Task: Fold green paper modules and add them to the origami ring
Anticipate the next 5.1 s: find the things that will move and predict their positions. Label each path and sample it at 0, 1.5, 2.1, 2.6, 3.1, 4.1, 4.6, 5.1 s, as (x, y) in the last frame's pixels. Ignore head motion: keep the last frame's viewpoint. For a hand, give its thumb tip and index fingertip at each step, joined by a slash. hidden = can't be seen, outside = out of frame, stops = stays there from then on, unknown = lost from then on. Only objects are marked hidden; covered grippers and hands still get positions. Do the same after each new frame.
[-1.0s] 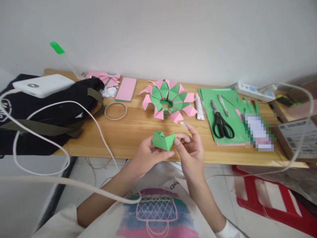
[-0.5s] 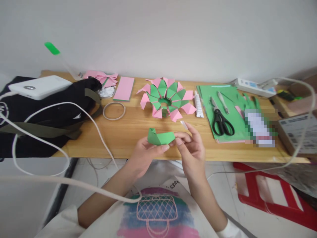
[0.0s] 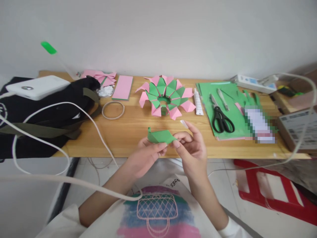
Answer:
folded green paper module: (161, 137) (166, 136) (172, 122) (171, 123) (172, 128) (171, 127) (178, 126) (179, 126)
small white tape strip: (184, 124) (180, 117) (191, 107) (204, 117) (202, 122) (206, 125) (213, 123) (212, 125)
left hand: (169, 145)/(165, 143) (169, 139)/(169, 140) (171, 127)/(180, 130) unknown
right hand: (173, 142)/(185, 122) (177, 131)/(180, 116) (182, 125)/(192, 104) (184, 147)/(205, 110) (181, 154)/(202, 114) (182, 151)/(205, 116) (181, 150)/(213, 119) (177, 151)/(206, 124)

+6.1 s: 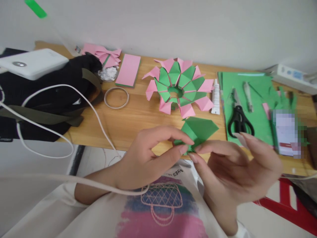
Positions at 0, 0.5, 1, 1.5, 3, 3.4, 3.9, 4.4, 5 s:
folded green paper module: (196, 133) (199, 131) (203, 129) (205, 130) (203, 131) (200, 131) (188, 133) (187, 137) (194, 141)
small white tape strip: (241, 139) (246, 140) (250, 142) hidden (238, 129) (226, 125) (217, 126) (199, 158) (185, 153)
left hand: (187, 148)/(196, 147) (191, 152)/(201, 149) (197, 156)/(208, 145) (196, 152)/(212, 146) (196, 149)/(212, 141) (195, 148)/(210, 139) (185, 145)/(177, 115) (182, 146)/(181, 143) (183, 153)/(190, 153)

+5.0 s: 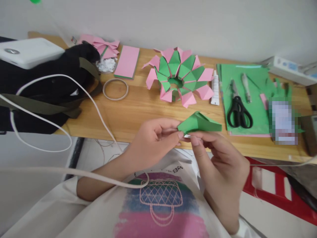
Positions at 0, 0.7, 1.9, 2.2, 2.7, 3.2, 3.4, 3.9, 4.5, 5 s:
folded green paper module: (198, 123) (198, 123) (198, 123) (198, 122) (198, 122) (196, 118) (196, 118) (193, 125) (185, 121) (190, 124)
small white tape strip: (188, 136) (187, 136) (189, 134) (188, 136) (189, 136) (186, 132) (185, 129) (184, 130) (182, 131) (184, 132)
left hand: (186, 135)/(194, 134) (187, 138)/(197, 132) (185, 135)/(194, 129) (187, 135)/(196, 129) (189, 138)/(195, 130) (184, 132)/(193, 123) (182, 129)/(192, 119) (174, 132)/(186, 119) (181, 132)/(184, 129) (183, 135)/(188, 129)
right hand: (191, 139)/(189, 139) (193, 141)/(189, 139) (195, 143)/(192, 136) (195, 143)/(192, 137) (193, 144)/(190, 137) (190, 143)/(189, 128) (189, 140)/(187, 125) (185, 137)/(180, 130) (185, 134)/(187, 131) (187, 132)/(188, 138)

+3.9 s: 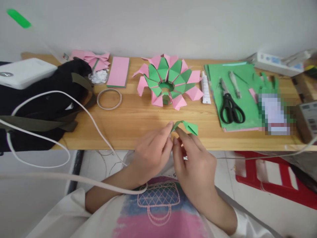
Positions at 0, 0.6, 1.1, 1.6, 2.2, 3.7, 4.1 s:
folded green paper module: (185, 127) (176, 124) (181, 126) (176, 130) (176, 126) (177, 134) (178, 136)
small white tape strip: (176, 132) (174, 133) (176, 135) (177, 136) (177, 137) (183, 142) (185, 145)
left hand: (168, 135)/(177, 122) (173, 135)/(175, 132) (175, 137)/(179, 131) (177, 137)/(175, 129) (176, 137)/(174, 131) (177, 145)/(182, 155) (180, 151)/(182, 155)
right hand: (179, 139)/(174, 133) (177, 137)/(179, 134) (179, 134)/(180, 140) (177, 138)/(179, 139) (183, 141)/(182, 137) (182, 143)/(184, 146) (180, 147)/(187, 151)

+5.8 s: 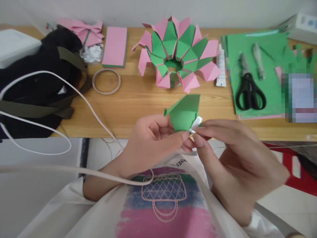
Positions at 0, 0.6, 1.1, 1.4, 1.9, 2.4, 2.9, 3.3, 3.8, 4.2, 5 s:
folded green paper module: (184, 114) (191, 127) (201, 132) (200, 130) (196, 128) (185, 113) (185, 120) (184, 120) (188, 126) (190, 129) (184, 132)
small white tape strip: (196, 124) hidden hidden hidden (189, 141) (197, 125) (197, 129) (192, 134) (193, 141) (193, 142) (199, 125)
left hand: (191, 135)/(193, 139) (186, 137)/(188, 145) (181, 138)/(178, 148) (183, 137)/(183, 147) (185, 137)/(190, 143) (191, 133)/(195, 138) (194, 137)/(196, 137) (186, 141)/(184, 150) (186, 145)/(182, 152) (187, 145)/(190, 149) (193, 144)/(188, 108)
right hand: (196, 144)/(200, 132) (194, 145)/(198, 136) (195, 142)/(195, 139) (198, 140)/(196, 138) (200, 139)/(196, 138) (203, 134)/(200, 137) (194, 135)/(196, 140) (193, 137)/(192, 142) (195, 139)/(196, 142) (196, 138)/(199, 138) (196, 129)/(198, 131)

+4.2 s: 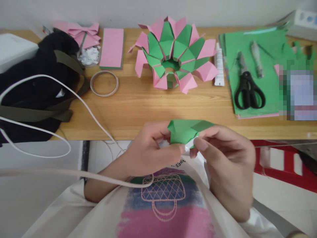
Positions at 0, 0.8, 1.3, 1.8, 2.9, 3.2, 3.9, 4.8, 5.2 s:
folded green paper module: (187, 131) (182, 134) (182, 152) (186, 161) (176, 151) (191, 139) (192, 104) (187, 129) (189, 137)
small white tape strip: (190, 144) (196, 126) (189, 137) (194, 140) (193, 137) (194, 132) (194, 97) (189, 122) (191, 129)
left hand: (185, 147)/(188, 151) (190, 147)/(185, 109) (183, 139)/(187, 149) (188, 143)/(190, 151) (185, 139)/(187, 147) (185, 137)/(187, 145) (185, 101)/(188, 111) (179, 122)/(180, 134) (180, 130)/(181, 141)
right hand: (194, 140)/(196, 140) (194, 130)/(196, 132) (192, 141)/(191, 133) (196, 140)/(197, 126) (198, 143)/(196, 136) (198, 142)/(196, 136) (198, 107)/(199, 96) (192, 127)/(192, 120) (194, 133)/(195, 129)

